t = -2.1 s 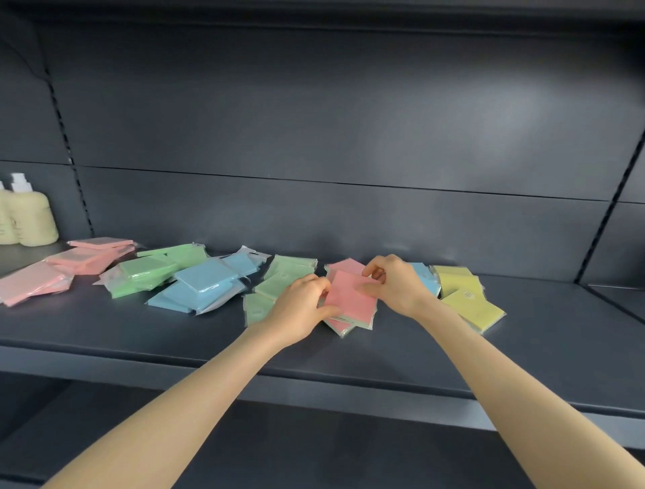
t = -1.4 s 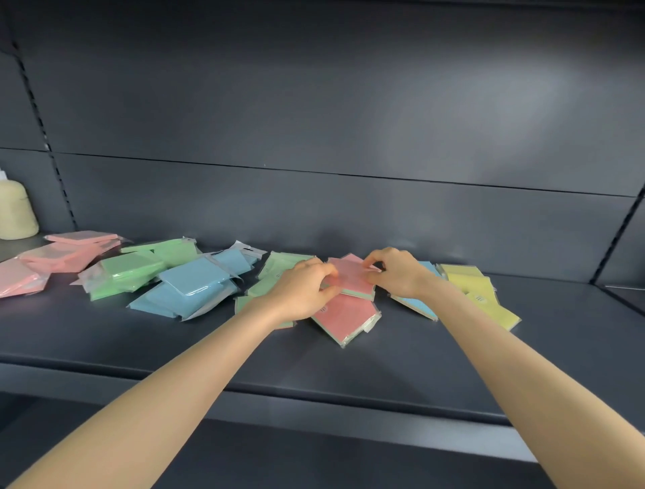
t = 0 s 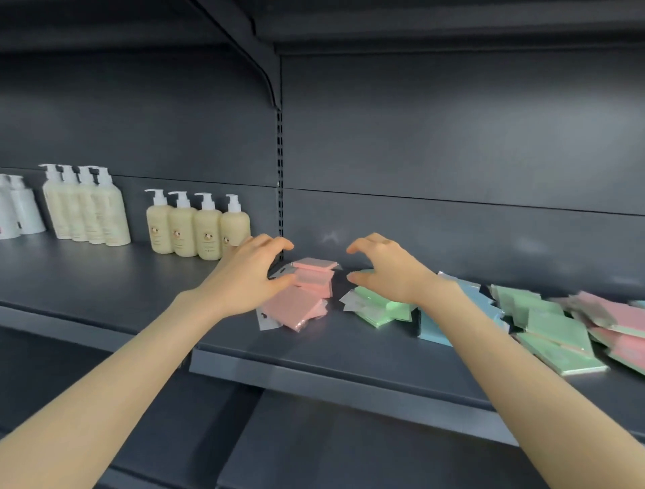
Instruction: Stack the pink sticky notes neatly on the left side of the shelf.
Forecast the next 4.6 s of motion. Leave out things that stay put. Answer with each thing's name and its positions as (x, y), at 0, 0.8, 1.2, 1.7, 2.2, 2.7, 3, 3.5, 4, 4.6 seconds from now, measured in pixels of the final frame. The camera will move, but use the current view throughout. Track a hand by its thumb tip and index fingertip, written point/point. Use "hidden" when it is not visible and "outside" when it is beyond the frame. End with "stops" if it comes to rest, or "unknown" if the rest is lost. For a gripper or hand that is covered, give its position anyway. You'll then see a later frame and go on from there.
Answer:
small pink sticky note pack: (315, 264) (315, 264) (314, 263) (314, 243) (341, 242) (342, 234) (334, 236) (325, 234) hidden hidden
small pink sticky note pack: (313, 278) (313, 278) (313, 278) (313, 278) (311, 277) (301, 259) (296, 249) (301, 245) (308, 242) (316, 233)
left hand: (299, 270)/(294, 240) (303, 254)/(298, 249) (307, 257)/(298, 265) (302, 248)/(300, 241) (304, 274)/(300, 261) (300, 259)/(298, 239) (296, 245)/(294, 224) (300, 239)/(287, 215) (301, 245)/(301, 229) (308, 234)/(307, 226)
right hand: (349, 270)/(346, 247) (326, 261)/(330, 253) (321, 259)/(326, 255) (322, 246)/(335, 236) (340, 243)/(345, 237) (342, 235)/(347, 228) (339, 233)/(337, 228) (312, 250)/(316, 238) (320, 247)/(326, 237) (330, 241)/(335, 229)

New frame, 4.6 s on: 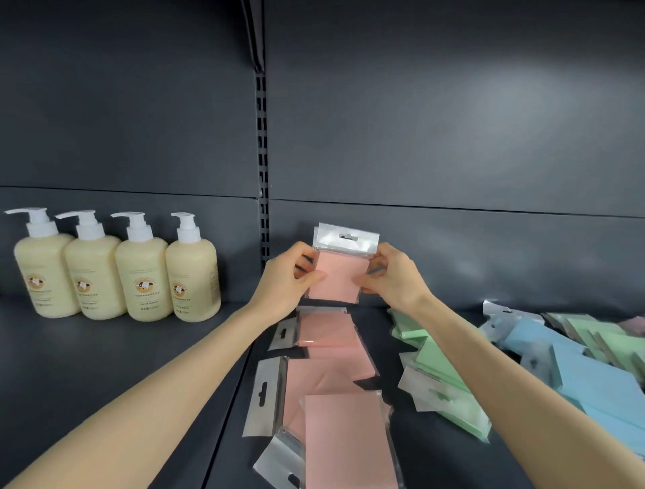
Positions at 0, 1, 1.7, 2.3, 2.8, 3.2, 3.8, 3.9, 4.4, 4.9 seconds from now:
small pink sticky note pack: (340, 271) (327, 296) (323, 286) stops
small pink sticky note pack: (324, 329) (324, 329) (324, 329) (341, 352) (367, 330) (371, 318) (361, 304) (353, 311) (345, 320) (348, 331)
small pink sticky note pack: (345, 361) (345, 361) (345, 361) (345, 361) (345, 361) (359, 387) (320, 337) (326, 347) (314, 343) hidden
left hand: (324, 272)/(320, 258) (312, 294)/(307, 287) (306, 293)/(300, 287) (324, 331)/(315, 326) (327, 340)/(302, 309) (340, 361)/(325, 343) (315, 306)/(308, 286) (323, 311)/(312, 279) (326, 324)/(322, 303) (327, 330)/(327, 306)
right hand: (355, 278)/(359, 259) (347, 289)/(352, 280) (344, 290)/(349, 272) (340, 346)/(337, 317) (358, 331)/(369, 302) (369, 311)/(381, 297) (365, 292)/(366, 286) (358, 294)/(361, 287) (351, 313)/(356, 292) (357, 319)/(356, 285)

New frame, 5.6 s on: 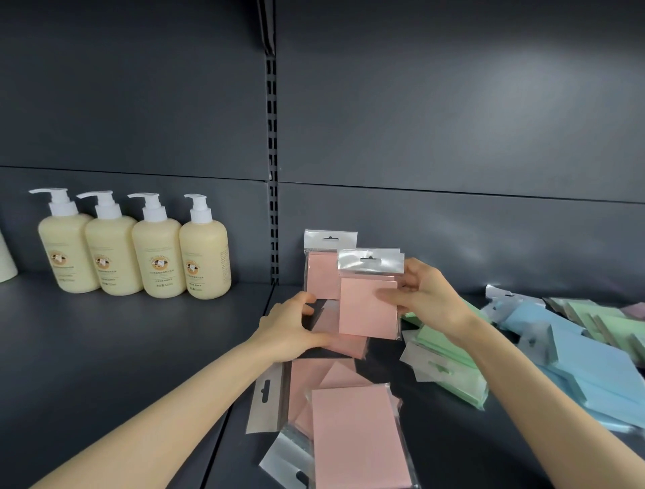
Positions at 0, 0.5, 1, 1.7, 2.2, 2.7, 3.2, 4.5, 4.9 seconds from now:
small pink sticky note pack: (369, 300) (382, 277) (372, 289) hidden hidden hidden hidden hidden hidden
small pink sticky note pack: (336, 333) (314, 311) (317, 286) (334, 295) (330, 287) (328, 276) (330, 272) (339, 295) (339, 295)
left hand: (339, 337)/(319, 293) (305, 319)/(311, 296) (306, 290)/(305, 269) (322, 302)/(323, 283) (319, 301)/(312, 280) (316, 295)/(316, 259) (318, 292)/(310, 264) (323, 382)/(313, 353) (351, 450)/(312, 382)
right hand: (378, 293)/(378, 270) (391, 271)/(399, 258) (375, 277)/(380, 263) (357, 286)/(353, 271) (350, 290)/(352, 275) (342, 295)/(349, 266) (343, 290)/(352, 274) (363, 380)/(363, 345) (368, 455)/(380, 394)

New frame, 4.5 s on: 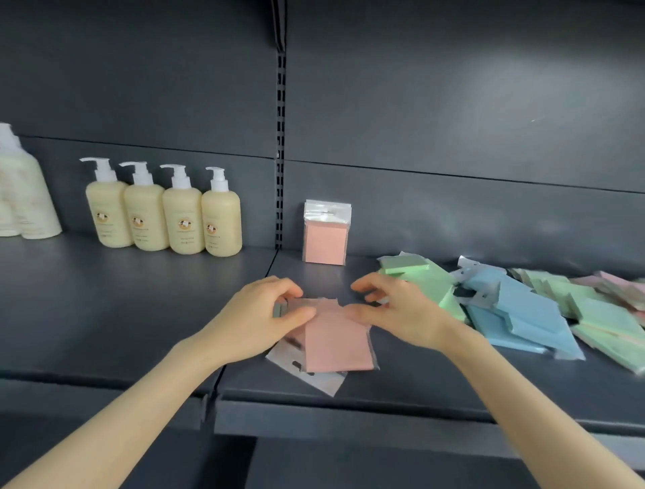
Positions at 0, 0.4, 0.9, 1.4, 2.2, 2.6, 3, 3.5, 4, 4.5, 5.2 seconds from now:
large pink sticky note pack: (337, 338) (339, 342) (349, 323) (379, 333) (359, 305) (348, 305) (364, 297) (373, 300) (368, 300) (368, 308) hidden
large pink sticky note pack: (328, 338) (328, 338) (328, 338) (322, 320) (313, 296) hidden hidden hidden hidden hidden hidden
large pink sticky note pack: (299, 325) (299, 325) (299, 325) (299, 325) (299, 325) (299, 325) (313, 318) (312, 317) (296, 284) (315, 309) (328, 302)
left hand: (315, 304)/(308, 289) (333, 348)/(306, 309) (329, 320)/(332, 295) (327, 346)/(308, 309) (315, 292)/(318, 269) (319, 309)/(327, 281) (318, 324)/(309, 285) (317, 333)/(298, 285) (298, 305)/(283, 277) (307, 307)/(304, 280) (311, 314)/(314, 283)
right hand: (345, 308)/(347, 286) (345, 354)/(357, 317) (357, 316)/(361, 301) (386, 323)/(390, 306) (365, 291)/(368, 279) (354, 289)/(353, 286) (372, 301)/(374, 280) (382, 305)/(385, 283) (376, 304)/(381, 282) (358, 312)/(364, 295) (345, 316)/(347, 302)

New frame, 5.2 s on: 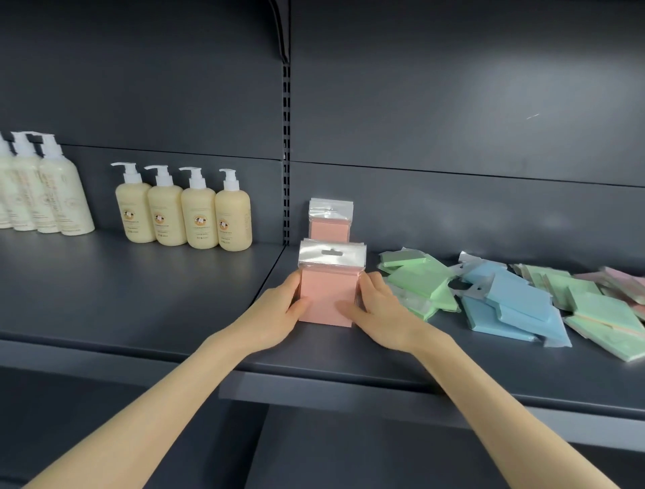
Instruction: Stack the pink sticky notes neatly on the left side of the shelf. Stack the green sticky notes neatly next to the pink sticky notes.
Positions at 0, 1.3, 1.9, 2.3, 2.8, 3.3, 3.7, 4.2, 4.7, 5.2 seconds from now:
large pink sticky note pack: (330, 290) (328, 239) stops
left hand: (309, 295)/(313, 269) (315, 252)/(321, 231) (316, 248)/(320, 228) (316, 247)/(317, 233) (312, 235)/(305, 216) (310, 237)/(307, 232) (308, 236)/(307, 241) (308, 242)/(307, 243) (308, 232)/(303, 218) (361, 219)/(360, 197)
right hand: (339, 298)/(343, 286) (337, 249)/(347, 237) (336, 250)/(344, 242) (334, 248)/(347, 242) (340, 238)/(357, 221) (337, 238)/(349, 234) (343, 234)/(347, 236) (339, 238)/(349, 236) (343, 240)/(359, 226) (397, 232)/(405, 210)

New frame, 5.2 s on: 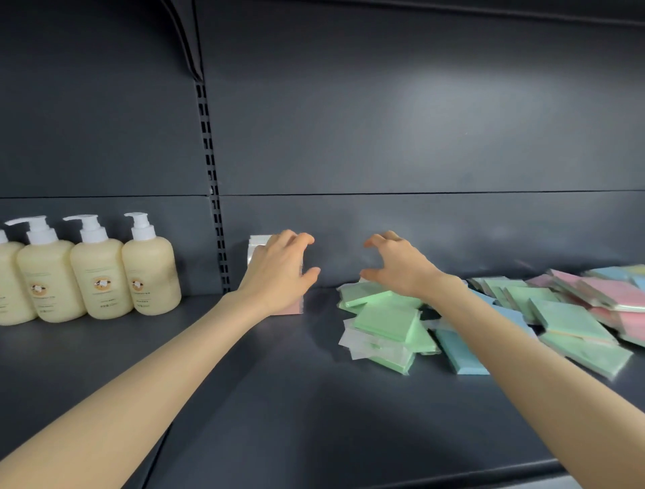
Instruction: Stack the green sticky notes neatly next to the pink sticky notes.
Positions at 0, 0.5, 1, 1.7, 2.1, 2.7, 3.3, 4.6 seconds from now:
green sticky note pack: (364, 292) (364, 292) (384, 265) (418, 269) (427, 258) (417, 265) (414, 272) (428, 266)
green sticky note pack: (386, 323) (386, 323) (386, 323) (380, 318) (369, 286) (361, 254) hidden hidden
green sticky note pack: (415, 342) (415, 342) (415, 342) (415, 342) (415, 342) (415, 342) (415, 342) (419, 296)
left hand: (318, 260)/(313, 233) (379, 288)/(352, 282) (379, 278)/(369, 265) (390, 310)/(374, 300) (373, 274)/(361, 259) (363, 260)/(354, 251) (405, 284)/(396, 267) (408, 298)/(393, 240)
right hand: (360, 268)/(364, 240) (419, 297)/(414, 276) (405, 278)/(408, 261) (426, 265)/(424, 257) (437, 254)/(434, 251) (428, 263)/(419, 250) (424, 269)/(419, 258) (424, 272)/(410, 265)

